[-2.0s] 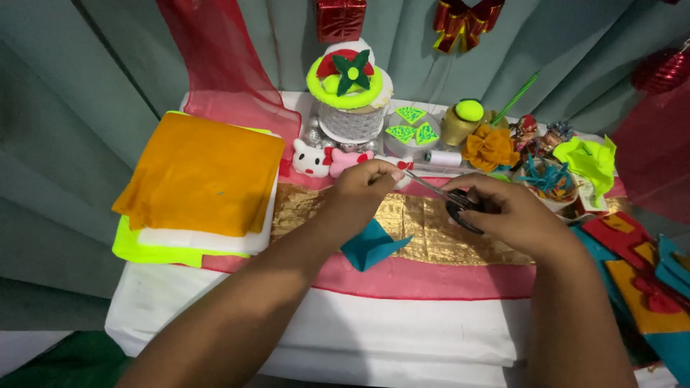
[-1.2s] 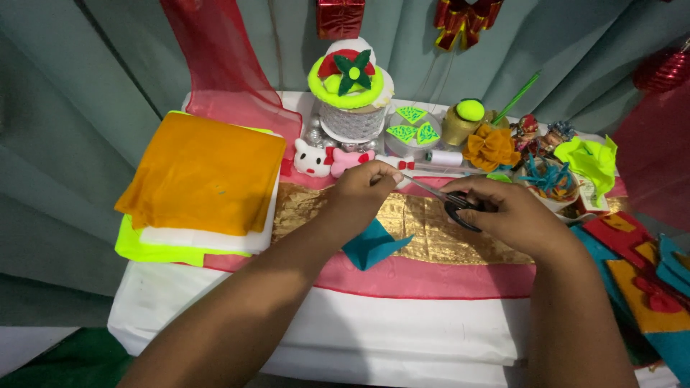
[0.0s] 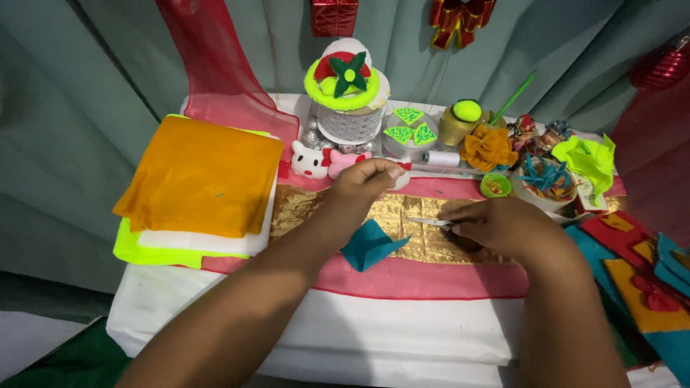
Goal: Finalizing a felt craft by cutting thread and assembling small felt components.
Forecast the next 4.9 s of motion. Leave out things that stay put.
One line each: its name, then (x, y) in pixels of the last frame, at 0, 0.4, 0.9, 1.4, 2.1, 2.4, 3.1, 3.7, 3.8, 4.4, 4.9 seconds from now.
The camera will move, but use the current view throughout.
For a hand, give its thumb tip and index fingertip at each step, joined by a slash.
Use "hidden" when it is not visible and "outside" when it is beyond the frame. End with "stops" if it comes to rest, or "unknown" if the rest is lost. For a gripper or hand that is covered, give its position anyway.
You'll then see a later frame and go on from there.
small teal felt piece: (370, 246) (370, 246) (370, 246) (370, 246) (370, 246) (370, 246) (371, 251) (413, 201) (415, 198) (407, 195) (408, 195)
needle with white thread: hidden hidden (433, 187) (439, 198) (473, 195) hidden hidden hidden hidden hidden hidden
left hand: (395, 173)/(403, 170) (407, 174)/(415, 171) (404, 179)/(413, 176) (399, 176)/(409, 177) (416, 227)/(415, 235) (417, 238)/(382, 214) (360, 241)/(366, 237) (406, 198)/(412, 176) (413, 200)/(412, 166) (408, 179)/(404, 180) (406, 182)/(408, 183)
right hand: (460, 226)/(444, 221) (408, 196)/(395, 220) (471, 168)/(463, 162) (490, 167)/(491, 150) (534, 150)/(544, 132) (605, 150)/(617, 143) (465, 179)/(457, 173) (433, 196)/(428, 203) (433, 193)/(429, 197) (424, 195)/(421, 194) (429, 193)/(426, 190)

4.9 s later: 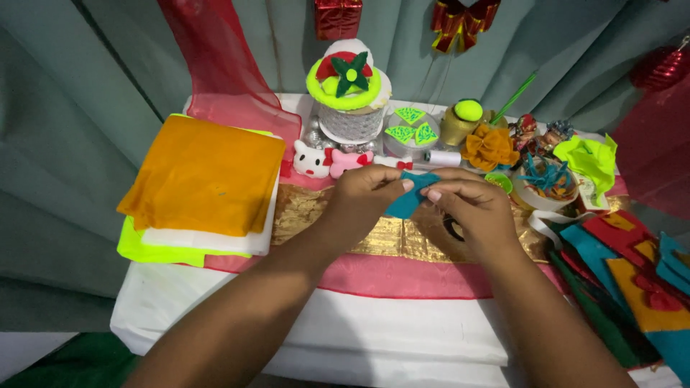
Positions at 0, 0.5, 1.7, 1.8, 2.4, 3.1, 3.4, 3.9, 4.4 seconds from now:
small teal felt piece: (411, 194) (408, 195) (406, 194) (407, 195) (404, 183) (410, 194) (396, 182) (383, 171) (391, 186)
left hand: (408, 182)/(410, 183) (406, 176)/(401, 179) (419, 196)/(418, 182) (420, 199)/(419, 186) (413, 202)/(412, 191) (418, 215)/(420, 202) (406, 190)/(403, 177) (398, 176)/(393, 157) (408, 184)/(407, 176)
right hand: (431, 193)/(428, 190) (432, 189)/(427, 189) (429, 190)/(426, 191) (430, 190)/(427, 190) (420, 179)/(415, 175) (425, 189)/(421, 185) (434, 178)/(431, 177) (410, 203)/(405, 199) (409, 220)/(394, 217)

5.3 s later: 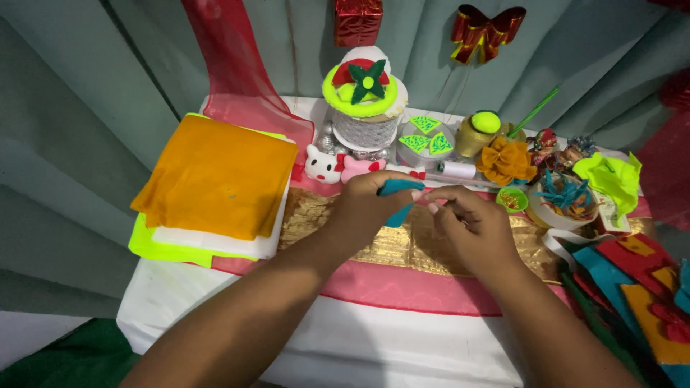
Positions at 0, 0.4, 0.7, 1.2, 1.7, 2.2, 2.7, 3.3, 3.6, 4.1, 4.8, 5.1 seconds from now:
small teal felt piece: (399, 198) (399, 199) (399, 193) (399, 192) (400, 191) (403, 194) (406, 199) (413, 209) (417, 220) stops
needle with white thread: (425, 202) (424, 201) hidden hidden hidden hidden (430, 207) (433, 220) (448, 211) (469, 196) (499, 192) (505, 190)
left hand: (419, 193)/(415, 181) (416, 190)/(416, 182) (416, 190)/(418, 180) (415, 190)/(420, 181) (417, 188)/(420, 180) (415, 191)/(423, 183) (418, 196)/(428, 190) (428, 211)/(434, 199) (430, 227)/(439, 214) (427, 225)/(436, 221) (430, 226)/(431, 223) (425, 224)/(432, 223)
right hand: (435, 208)/(424, 197) (435, 208)/(424, 199) (437, 208)/(425, 201) (433, 207)/(422, 198) (438, 208)/(425, 199) (434, 208)/(425, 200) (433, 204)/(427, 199) (444, 198)/(438, 199) (479, 176)/(476, 176) (538, 159)/(539, 158) (593, 153)/(592, 150) (603, 150)/(599, 147)

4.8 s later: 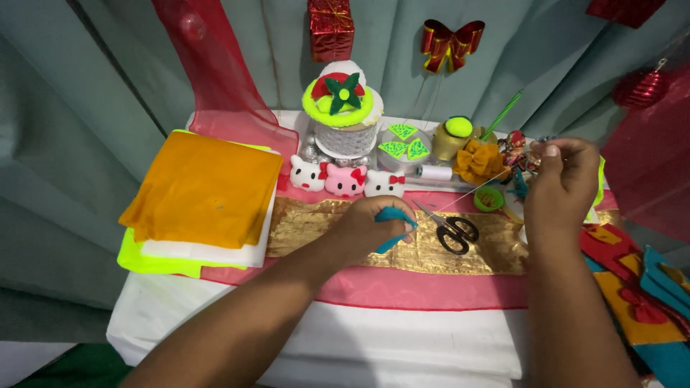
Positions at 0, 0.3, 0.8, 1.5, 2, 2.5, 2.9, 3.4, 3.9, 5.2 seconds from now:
small teal felt piece: (394, 223) (395, 224) (396, 219) (390, 209) (388, 207) (387, 205) (387, 202) (385, 201) (385, 200) (384, 206)
needle with white thread: (474, 191) (479, 189) (512, 186) (456, 203) (413, 216) (417, 213) (411, 208) (403, 203) (403, 203) hidden
left hand: (412, 226)/(413, 223) (406, 224)/(413, 223) (396, 225)/(412, 228) (400, 217)/(409, 208) (398, 210)/(407, 201) (400, 208)/(409, 200) (399, 204)/(407, 198) (397, 197)/(399, 189) (395, 197)/(399, 187) (395, 204)/(400, 199)
right hand: (554, 150)/(553, 147) (562, 147)/(559, 144) (610, 150)/(613, 148) (450, 206)/(439, 185) (422, 209)/(415, 209) (432, 199)/(421, 198) (426, 204)/(417, 195) (416, 214)/(402, 207) (417, 214)/(403, 208) (410, 214)/(405, 212)

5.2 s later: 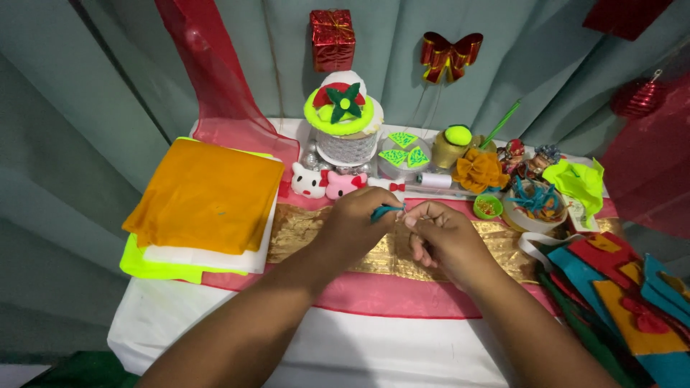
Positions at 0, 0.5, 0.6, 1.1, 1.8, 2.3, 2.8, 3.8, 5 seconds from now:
small teal felt piece: (384, 212) (385, 213) (379, 205) (381, 220) (388, 226) (386, 224) (387, 227) (384, 231) (378, 240)
needle with white thread: hidden hidden hidden hidden hidden (452, 208) (454, 216) (476, 196) (416, 221)
left hand: (395, 210)/(400, 206) (396, 213)/(402, 210) (392, 207)/(398, 199) (394, 214)/(400, 200) (401, 223)/(409, 210) (397, 232)/(407, 222) (398, 235)/(409, 225) (398, 234)/(402, 232) (398, 227)/(404, 220)
right hand: (409, 220)/(405, 219) (409, 216)/(405, 216) (407, 216)/(402, 212) (401, 221)/(408, 218) (421, 207)/(418, 211) (516, 168)/(514, 165) (510, 168)/(506, 167) (559, 157)/(555, 156) (438, 212)/(433, 217)

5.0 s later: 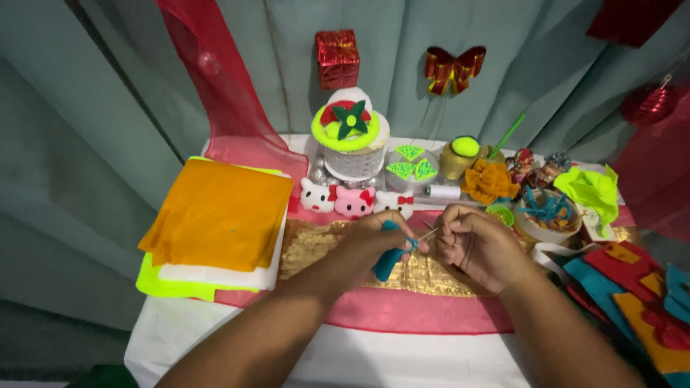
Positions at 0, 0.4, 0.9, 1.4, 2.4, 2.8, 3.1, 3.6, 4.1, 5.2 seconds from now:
small teal felt piece: (390, 253) (390, 254) (398, 254) (399, 254) (409, 264) (405, 244) (394, 225) (394, 241) (410, 231) (415, 225)
needle with white thread: (428, 234) (428, 233) (432, 239) (431, 233) (463, 221) (469, 211) (439, 218) hidden hidden hidden
left hand: (410, 240)/(416, 232) (410, 245)/(416, 236) (415, 256)/(426, 226) (417, 260)/(428, 225) (431, 268)/(433, 249) (426, 246)/(421, 243) (406, 233)/(408, 222) (411, 227)/(407, 216) (412, 218)/(407, 218) (410, 209)/(409, 215)
right hand: (450, 224)/(445, 229) (450, 224)/(444, 228) (451, 221)/(446, 224) (448, 221)/(443, 225) (506, 196)/(504, 197) (537, 184)/(534, 188) (455, 214)/(450, 205) (416, 242)/(411, 240) (428, 231)/(421, 228) (430, 233)/(422, 230)

